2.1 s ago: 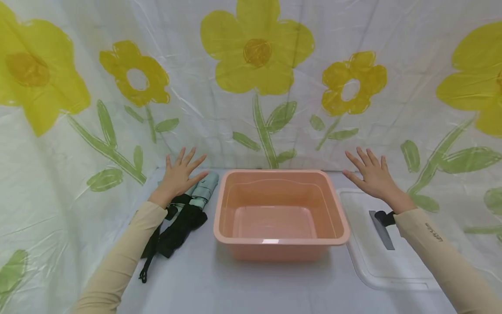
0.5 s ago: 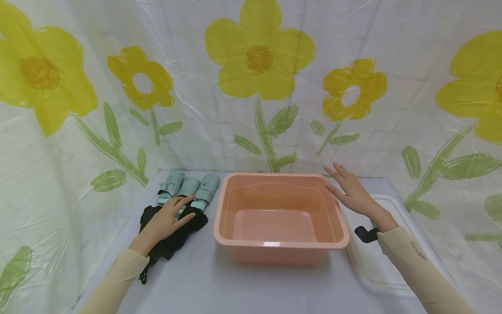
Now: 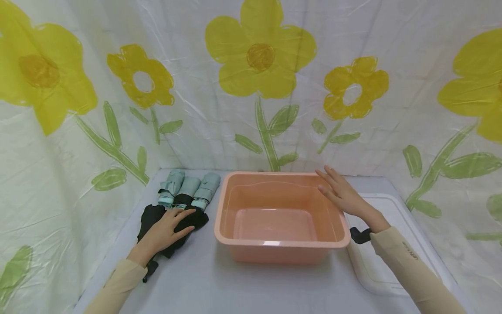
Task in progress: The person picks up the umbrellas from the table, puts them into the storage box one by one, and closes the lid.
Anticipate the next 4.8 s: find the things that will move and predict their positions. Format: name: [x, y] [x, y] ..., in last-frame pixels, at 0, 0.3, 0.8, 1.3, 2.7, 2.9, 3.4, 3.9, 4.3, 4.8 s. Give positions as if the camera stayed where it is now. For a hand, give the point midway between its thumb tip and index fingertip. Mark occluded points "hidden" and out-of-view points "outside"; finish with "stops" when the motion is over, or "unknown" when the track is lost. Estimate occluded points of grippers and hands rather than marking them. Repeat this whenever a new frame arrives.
black folded umbrella: [184, 231] [184, 231] [184, 231] [184, 231] [188, 224] [189, 220] [192, 211] [196, 202] [202, 196] [212, 188]
left hand: [190, 220] [191, 226] [187, 233] [188, 233] [192, 219] [194, 216] [193, 205] [197, 195] [202, 188] [210, 180]

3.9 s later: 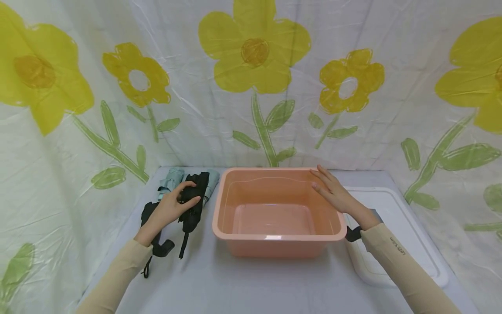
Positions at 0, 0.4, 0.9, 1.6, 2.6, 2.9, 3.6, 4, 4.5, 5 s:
black folded umbrella: [194, 199] [199, 193] [208, 185] [223, 182] [245, 181] [252, 182] [267, 186] [276, 194] [289, 197] [298, 202]
left hand: [195, 192] [199, 185] [207, 177] [221, 173] [244, 171] [251, 171] [267, 176] [276, 184] [288, 187] [297, 192]

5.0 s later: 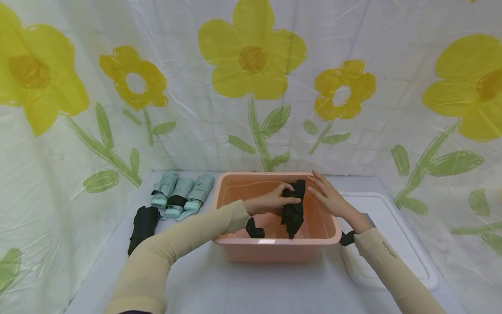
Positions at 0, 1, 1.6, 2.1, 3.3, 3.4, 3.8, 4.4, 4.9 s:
black folded umbrella: [293, 206] [303, 214] [300, 219] stops
left hand: [293, 196] [303, 207] [301, 216] [303, 219] [301, 206] [300, 204] [294, 196] [273, 186] [256, 184]

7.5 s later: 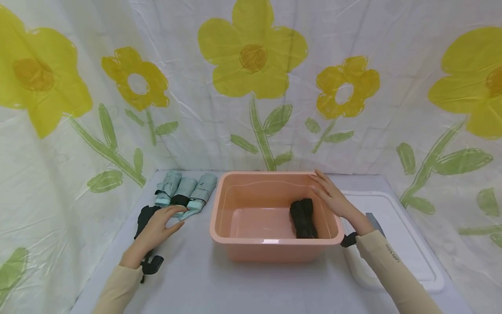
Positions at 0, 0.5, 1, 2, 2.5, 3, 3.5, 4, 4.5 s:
black folded umbrella: [147, 230] [147, 230] [147, 230] [145, 231] [143, 233] [144, 230] [151, 227] [158, 223] [167, 219]
left hand: [181, 217] [168, 221] [159, 227] [153, 225] [150, 225] [150, 223] [158, 219] [165, 215] [173, 209]

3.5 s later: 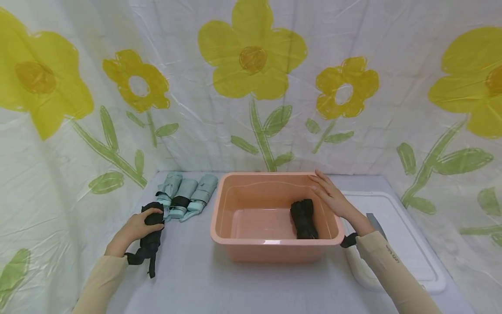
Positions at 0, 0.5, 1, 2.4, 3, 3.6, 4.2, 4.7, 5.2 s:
black folded umbrella: [151, 228] [159, 224] [167, 220] [187, 207] [201, 201] [210, 196] [221, 195] [231, 193] [244, 191]
left hand: [159, 220] [166, 216] [174, 210] [191, 197] [204, 189] [212, 184] [223, 182] [234, 180] [247, 179]

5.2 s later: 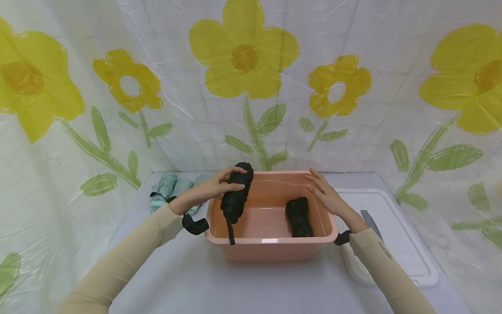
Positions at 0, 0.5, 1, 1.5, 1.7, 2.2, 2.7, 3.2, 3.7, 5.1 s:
black folded umbrella: [237, 191] [243, 191] [252, 197] [262, 202] [265, 202] [271, 209] [275, 216] stops
left hand: [241, 179] [248, 179] [257, 185] [267, 192] [269, 193] [276, 201] [282, 209] [284, 216] [285, 217] [279, 200]

